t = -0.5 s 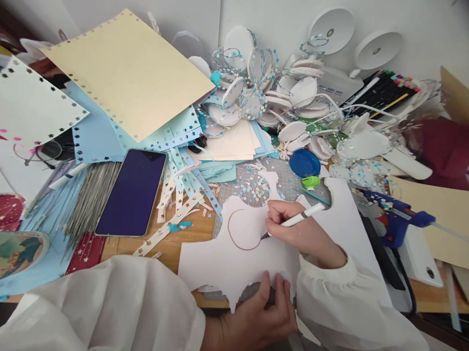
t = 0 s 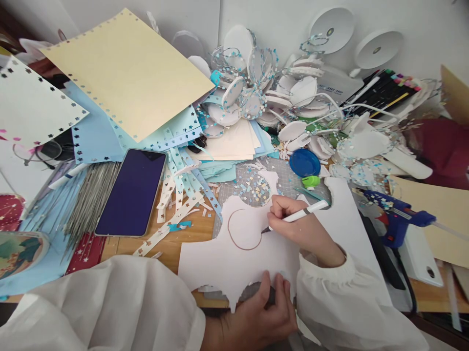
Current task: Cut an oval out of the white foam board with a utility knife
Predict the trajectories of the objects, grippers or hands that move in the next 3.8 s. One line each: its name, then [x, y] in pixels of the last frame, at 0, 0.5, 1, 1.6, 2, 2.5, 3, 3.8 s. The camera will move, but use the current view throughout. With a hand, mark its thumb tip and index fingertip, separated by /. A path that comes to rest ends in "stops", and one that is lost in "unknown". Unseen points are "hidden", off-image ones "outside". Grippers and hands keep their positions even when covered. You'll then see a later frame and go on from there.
white marker pen: [296, 215] [299, 214] [299, 211] [295, 211] [288, 212] [321, 206] [390, 225] hidden
left hand: [281, 310]/[286, 294] [281, 311]/[286, 295] [280, 311]/[286, 294] [281, 311]/[287, 295] [282, 311]/[287, 295] [284, 314]/[286, 293] [283, 325]/[281, 298] outside
right hand: [271, 218]/[287, 219] [273, 211]/[289, 216] [272, 205]/[288, 213] [268, 199]/[285, 212] [260, 199]/[276, 213] [296, 181]/[301, 197] [362, 190]/[336, 197] unknown

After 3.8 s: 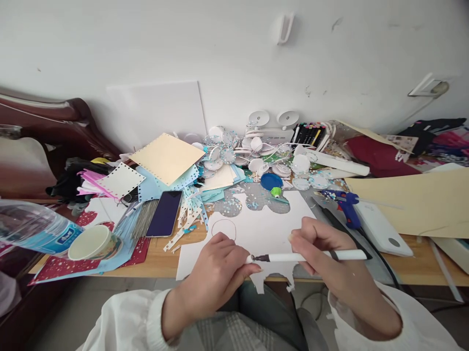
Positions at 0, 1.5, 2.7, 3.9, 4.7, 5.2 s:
white marker pen: [309, 256] [256, 184] stops
black utility knife: [346, 231] [336, 222] [256, 261] [336, 238] [267, 200] [275, 203]
left hand: [257, 265]/[244, 273] [202, 250]/[199, 269] [250, 263]/[256, 246] [280, 298]/[275, 246] [278, 272]/[286, 263] [280, 269]/[288, 263]
right hand: [290, 234]/[315, 258] [325, 220]/[331, 226] [268, 265]/[257, 263] [331, 230]/[310, 220] [247, 198]/[250, 201] [245, 203]/[246, 205]

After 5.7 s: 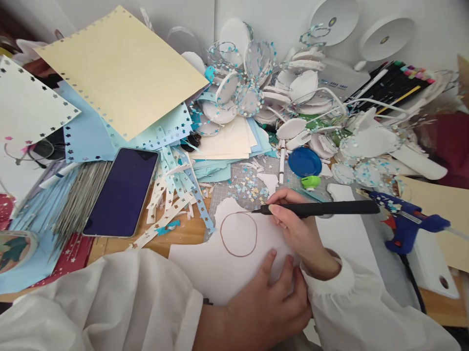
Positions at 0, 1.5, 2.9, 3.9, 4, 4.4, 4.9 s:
black utility knife: [317, 209] [317, 209] [298, 193] stops
right hand: [270, 203]/[269, 206] [266, 201]/[278, 214] [260, 197]/[262, 194] [251, 199]/[254, 203] [250, 200]/[252, 203] [247, 201]/[250, 205] [245, 203]/[250, 204]

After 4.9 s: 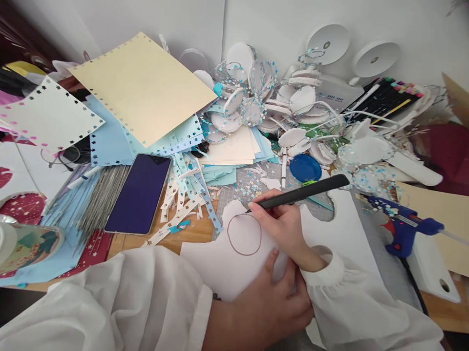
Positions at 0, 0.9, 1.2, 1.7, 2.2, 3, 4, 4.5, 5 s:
black utility knife: [300, 194] [307, 193] [317, 185] [282, 187] [279, 185] [275, 183] [282, 179] [293, 182] [299, 184]
right hand: [251, 204]/[256, 206] [261, 199]/[268, 209] [277, 188]/[280, 192] [250, 204]/[252, 202] [245, 208]/[250, 199] [242, 205]/[250, 198] [247, 201]/[255, 198] [251, 199]/[261, 198] [257, 195]/[271, 201]

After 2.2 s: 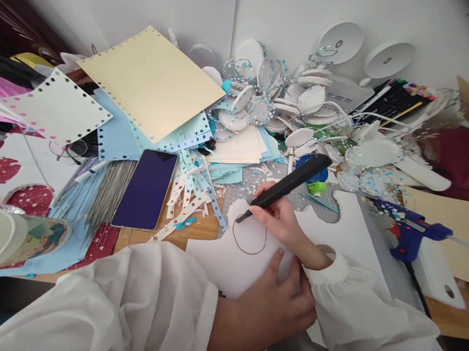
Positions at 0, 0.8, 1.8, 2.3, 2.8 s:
black utility knife: [287, 184] [284, 182] [291, 179] [302, 182] [308, 184]
right hand: [252, 206]/[257, 198] [249, 203]/[257, 196] [254, 199]/[262, 197] [259, 198]/[269, 197] [265, 193]/[278, 201]

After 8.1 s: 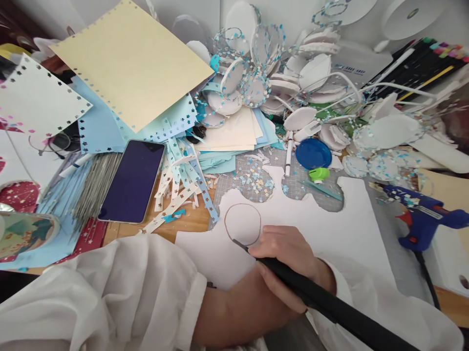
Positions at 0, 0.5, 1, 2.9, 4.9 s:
black utility knife: [319, 299] [299, 309] [335, 302] [380, 227] hidden
right hand: [263, 266]/[255, 265] [257, 273]/[251, 277] [263, 269]/[260, 275] [280, 203]/[277, 209] unknown

